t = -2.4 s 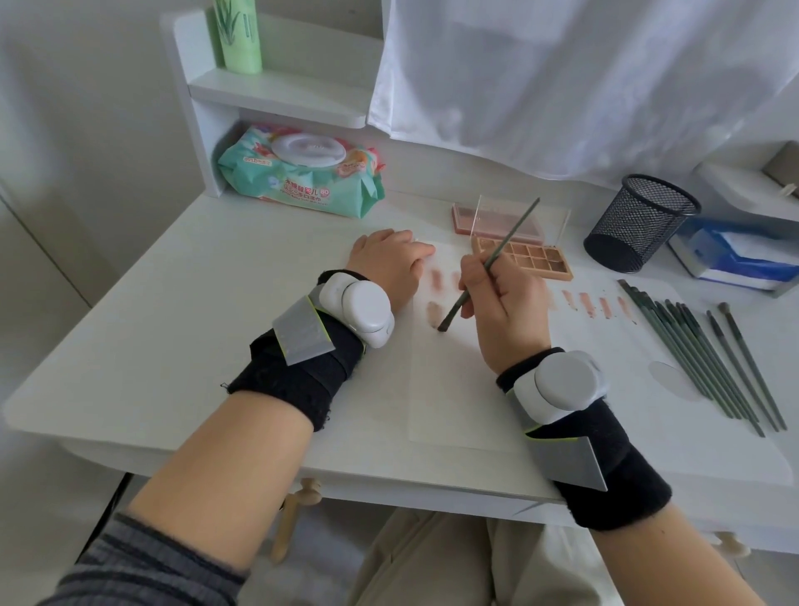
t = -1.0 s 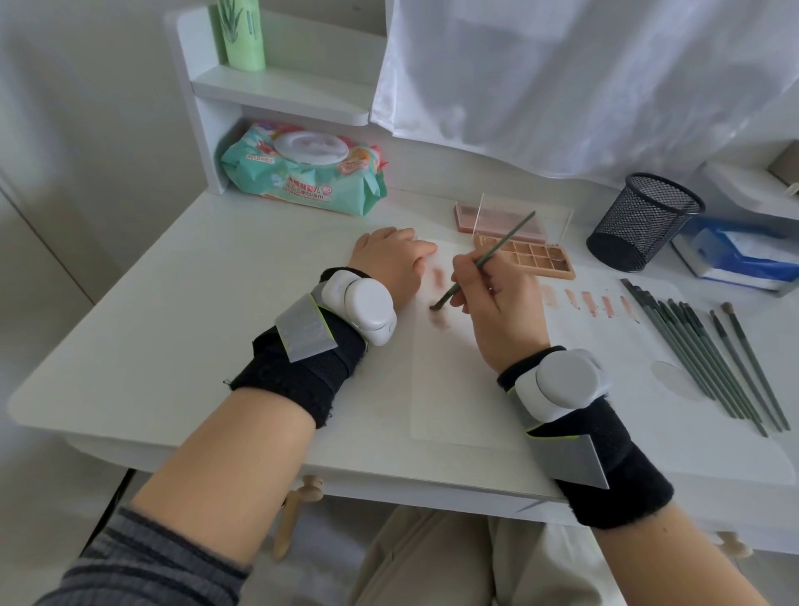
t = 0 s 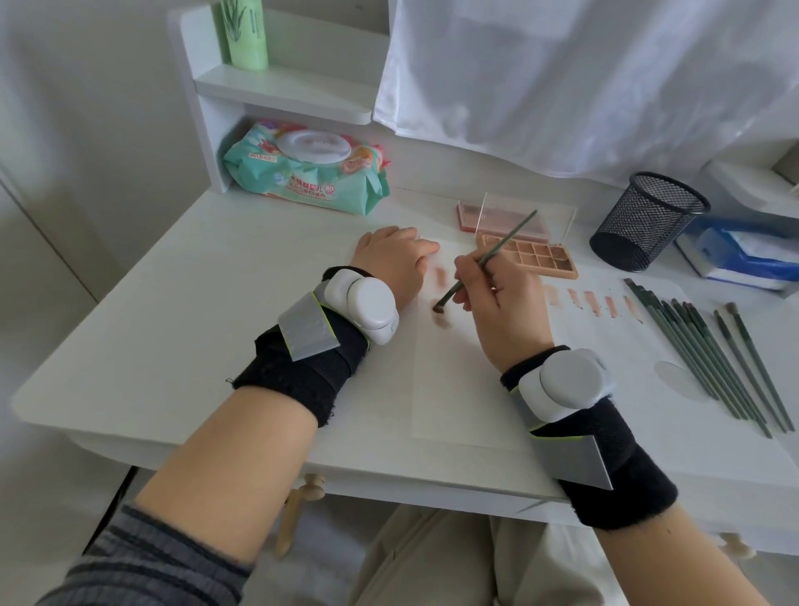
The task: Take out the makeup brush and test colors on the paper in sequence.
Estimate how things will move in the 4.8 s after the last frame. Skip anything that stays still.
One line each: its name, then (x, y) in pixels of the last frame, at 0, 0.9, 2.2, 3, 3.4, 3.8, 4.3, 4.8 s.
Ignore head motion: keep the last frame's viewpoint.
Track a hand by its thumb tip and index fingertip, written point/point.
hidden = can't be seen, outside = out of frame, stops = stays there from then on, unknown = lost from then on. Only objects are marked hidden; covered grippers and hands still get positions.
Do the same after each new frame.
green-handled makeup brush: (486, 259) (490, 259) (683, 338) (677, 362) stops
green-handled makeup brush: hidden hidden hidden hidden (684, 345) (694, 311) (644, 226) (622, 240)
left hand: (419, 250)/(432, 244) (419, 249)/(431, 245) (614, 340)/(609, 310) (677, 369)/(663, 338) (677, 370)/(664, 340) (661, 358)/(649, 330) (505, 268)/(505, 243) (503, 267)/(485, 243)
right hand: (461, 255)/(457, 278) (467, 252)/(461, 278) (680, 335)/(652, 297) (681, 335)/(689, 340) (676, 337)/(709, 352) (687, 311)/(689, 305) (636, 212)/(640, 220) (590, 230)/(589, 239)

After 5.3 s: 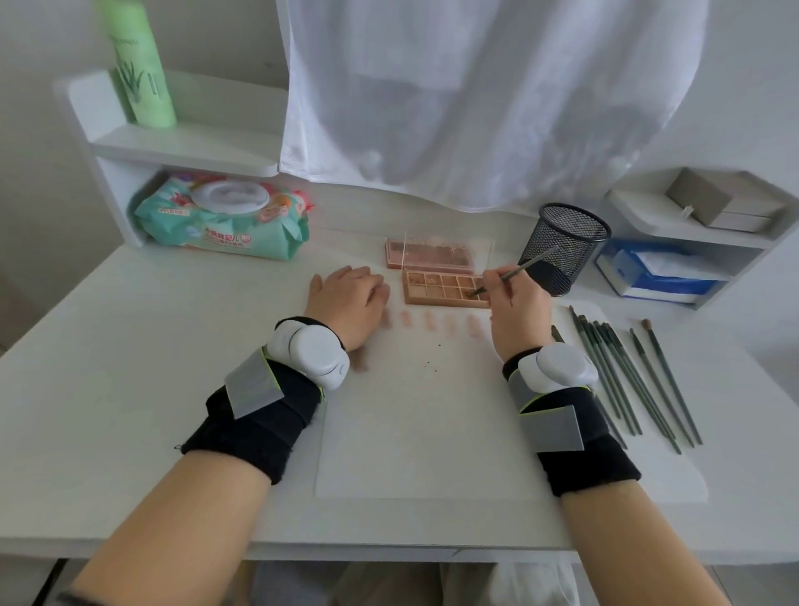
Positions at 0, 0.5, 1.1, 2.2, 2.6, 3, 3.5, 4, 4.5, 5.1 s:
green-handled makeup brush: (514, 271) (513, 271) (514, 271) (519, 270) (519, 274) (447, 295) (428, 308) (429, 307) (427, 311) (433, 306)
left hand: (379, 284)/(380, 297) (379, 286)/(376, 303) (360, 280)/(367, 270) (356, 283)/(369, 269) (355, 283)/(366, 268) (352, 282)/(351, 276) stops
right hand: (488, 267)/(482, 281) (489, 266)/(483, 279) (494, 265)/(486, 279) (495, 266)/(486, 276) (510, 257)/(501, 274) (414, 292)/(412, 306) (399, 311)/(398, 328) (400, 309)/(397, 321) (399, 312)/(397, 333) (404, 309)/(400, 323)

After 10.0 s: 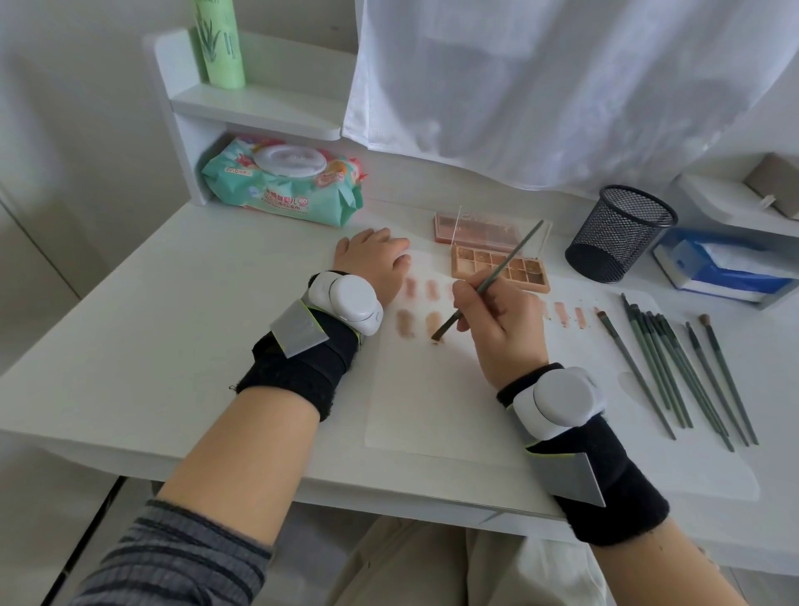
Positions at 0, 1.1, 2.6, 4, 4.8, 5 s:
green-handled makeup brush: (488, 281) (492, 279) (648, 368) stops
green-handled makeup brush: hidden hidden hidden (550, 272) (565, 236) (591, 228)
left hand: (401, 249)/(401, 246) (400, 249)/(400, 247) (638, 386)/(631, 351) (558, 254)/(562, 285) (464, 232)/(457, 214) (462, 229)/(455, 206)
right hand: (458, 281)/(455, 303) (458, 278)/(454, 293) (649, 351)/(658, 356) (560, 268)/(566, 264) (589, 210)/(563, 226) (569, 221)/(575, 223)

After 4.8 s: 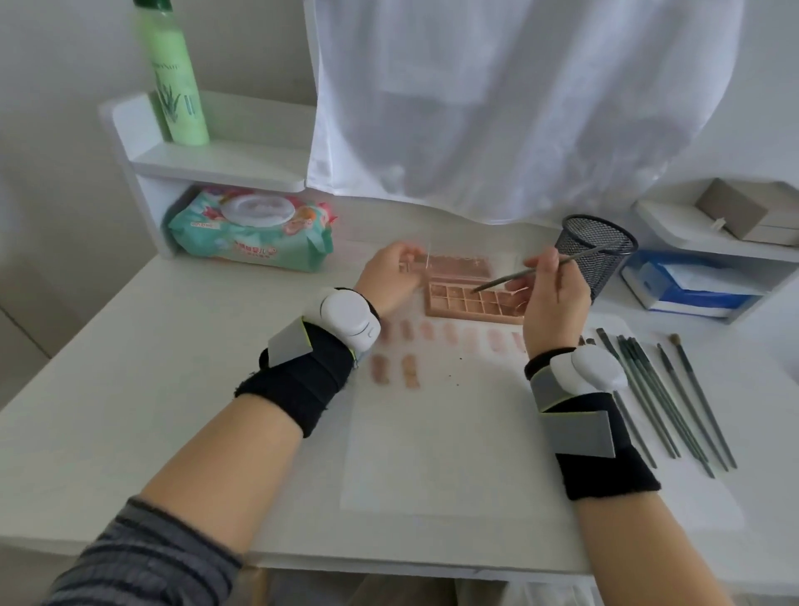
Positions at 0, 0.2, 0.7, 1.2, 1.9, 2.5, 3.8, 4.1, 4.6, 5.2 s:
green-handled makeup brush: (531, 272) (555, 263) (530, 270) (528, 273) (531, 272) (533, 272) (526, 279) (492, 316) stops
right hand: (551, 247)/(527, 263) (534, 257)/(539, 259) (511, 260)/(502, 275) (501, 269)/(498, 280) (505, 266)/(500, 280) (509, 267)/(502, 282) (501, 270)/(494, 287) (461, 313)/(455, 329) (458, 315)/(455, 343) (461, 312)/(457, 338)

